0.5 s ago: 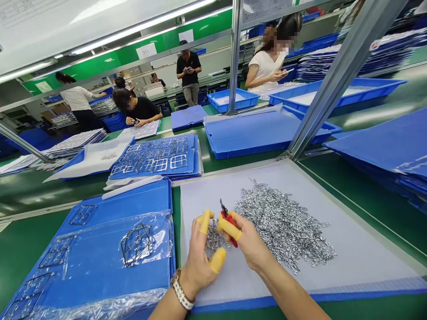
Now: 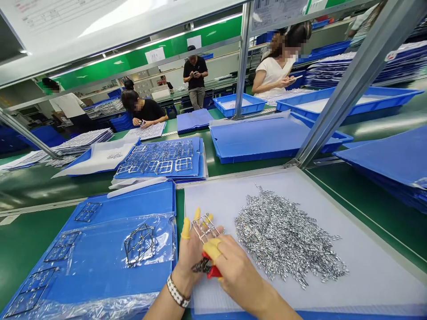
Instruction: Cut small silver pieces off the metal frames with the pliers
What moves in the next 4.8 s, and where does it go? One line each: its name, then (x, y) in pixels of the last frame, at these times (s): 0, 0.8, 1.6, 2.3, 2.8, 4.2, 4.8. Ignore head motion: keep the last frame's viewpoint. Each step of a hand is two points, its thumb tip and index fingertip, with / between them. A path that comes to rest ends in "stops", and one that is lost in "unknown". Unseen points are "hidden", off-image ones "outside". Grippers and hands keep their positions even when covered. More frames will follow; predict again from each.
red-handled cutting pliers: (208, 267) (213, 241) (220, 234) (222, 243) (214, 251) hidden (212, 260)
silver metal grid frame: (88, 212) (88, 212) (88, 212) (88, 212) (88, 212) (88, 212) (105, 234)
left hand: (187, 217)/(200, 208) (191, 218)/(204, 210) (195, 220)/(210, 215) (188, 218)/(207, 214) (183, 219)/(201, 213) (108, 210)/(102, 201) (87, 201)/(81, 198)
right hand: (221, 256)/(204, 252) (213, 244)/(213, 235) (223, 233)/(224, 230) (228, 242)/(226, 239) (218, 252)/(217, 243) unknown

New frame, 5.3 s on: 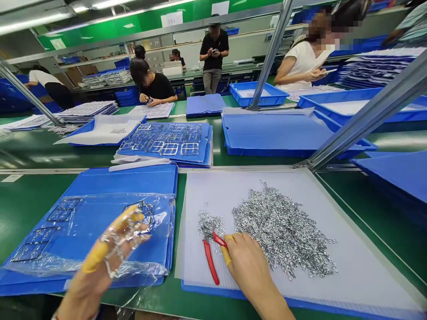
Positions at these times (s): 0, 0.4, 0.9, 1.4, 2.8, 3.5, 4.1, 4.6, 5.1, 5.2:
red-handled cutting pliers: (211, 244) (224, 236) (222, 228) (245, 238) (208, 231) (218, 225) (218, 225) (217, 226) (220, 231) (220, 231)
silver metal grid frame: (125, 236) (181, 244) (206, 261) (202, 256) (199, 223) (198, 224) (199, 223) (201, 225) (197, 223) (196, 223)
left hand: (109, 230)/(129, 209) (176, 232)/(193, 218) (213, 240)/(221, 236) (203, 246)/(220, 227) (198, 212)/(202, 200) (194, 208)/(208, 204) (199, 212)/(207, 205) (195, 210)/(210, 206) (189, 206)/(204, 202) (189, 206)/(204, 202)
right hand: (229, 243)/(227, 246) (238, 244)/(237, 248) (234, 238)/(232, 215) (248, 232)/(231, 219) (209, 233)/(212, 218) (218, 226)/(222, 216) (219, 224)/(223, 220) (220, 226)/(224, 222) (223, 234)/(227, 226) (222, 234)/(226, 227)

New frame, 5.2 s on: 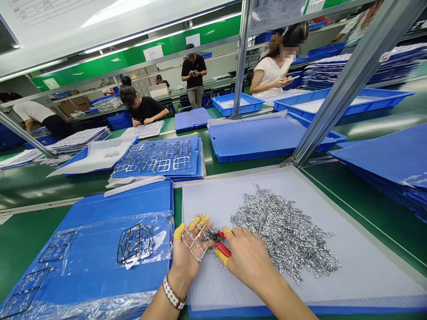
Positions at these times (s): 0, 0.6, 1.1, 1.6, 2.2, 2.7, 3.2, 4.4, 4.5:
red-handled cutting pliers: (220, 243) (219, 244) (213, 252) (213, 251) (212, 252) (226, 228) (200, 275) (212, 245) (212, 245)
silver metal grid frame: (197, 237) (198, 238) (198, 237) (198, 236) (196, 236) (208, 237) (200, 231) (199, 241) (199, 241)
left hand: (186, 221)/(200, 215) (189, 223)/(201, 216) (186, 221)/(198, 215) (190, 223)/(198, 215) (191, 223)/(197, 216) (209, 243)/(208, 221) (181, 218)/(199, 209) (186, 221)/(201, 213) (186, 222)/(202, 213)
right hand: (222, 245)/(226, 237) (223, 246)/(225, 240) (215, 254)/(215, 241) (214, 255)/(215, 241) (214, 255)/(217, 247) (216, 231)/(217, 231) (217, 267)/(197, 260) (211, 249)/(209, 232) (211, 249)/(209, 234)

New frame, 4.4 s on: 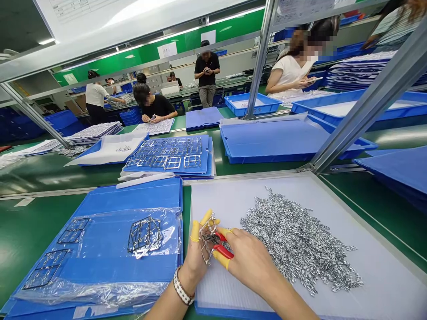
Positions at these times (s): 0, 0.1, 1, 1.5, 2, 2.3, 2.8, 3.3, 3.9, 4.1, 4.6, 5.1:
red-handled cutting pliers: (221, 245) (221, 245) (221, 246) (215, 245) (221, 241) (227, 237) (225, 237) (224, 238) (225, 237) (225, 237) (227, 238) (231, 246)
right hand: (220, 249)/(218, 232) (220, 249)/(219, 234) (224, 246)/(222, 230) (220, 243)/(219, 235) (224, 242)/(222, 228) (229, 238)/(229, 231) (226, 239)/(229, 233) (225, 239)/(229, 234) (225, 239)/(228, 234) (226, 238)/(229, 235) (227, 241)/(230, 233) (233, 249)/(235, 242)

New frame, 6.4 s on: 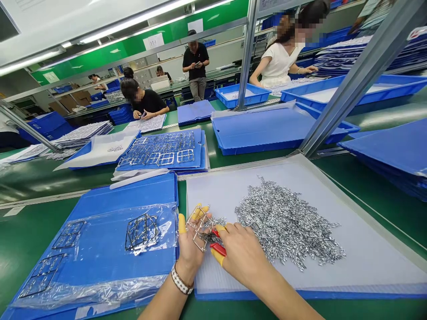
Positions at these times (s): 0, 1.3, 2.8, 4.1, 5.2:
red-handled cutting pliers: (216, 242) (206, 223) (239, 235) (230, 238) (234, 241)
left hand: (183, 212)/(200, 206) (188, 215)/(206, 210) (155, 233)/(151, 211) (207, 235)/(208, 236) (209, 238)/(212, 240)
right hand: (217, 244)/(216, 233) (203, 227)/(199, 219) (226, 240)/(226, 231) (230, 245)/(223, 232) (236, 245)/(230, 238)

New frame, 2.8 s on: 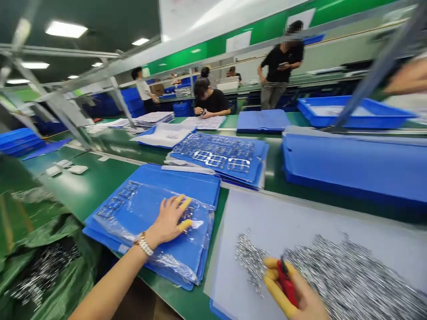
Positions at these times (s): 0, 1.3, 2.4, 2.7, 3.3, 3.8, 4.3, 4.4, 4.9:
red-handled cutting pliers: (286, 280) (270, 275) (274, 281) (276, 279) (268, 271) (280, 271) (274, 275) (275, 278) (271, 281)
small silver piece: hidden (245, 256) (248, 260) (247, 256) (255, 265) (256, 265) (250, 253) (251, 254) (253, 261)
left hand: (190, 220)/(192, 199) (242, 253)/(243, 255) (242, 258)/(246, 263) (245, 255)/(244, 257) (259, 266)/(255, 266) (260, 265)/(256, 271) (250, 252)/(249, 250) (250, 253)/(249, 253) (250, 257)/(253, 261)
right hand: (265, 273)/(266, 264) (268, 282)/(262, 263) (275, 287)/(268, 274) (275, 287)/(269, 267) (260, 269)/(255, 258) (262, 262)/(259, 255) (271, 279)/(266, 266) (272, 283)/(265, 267) (271, 288)/(263, 267)

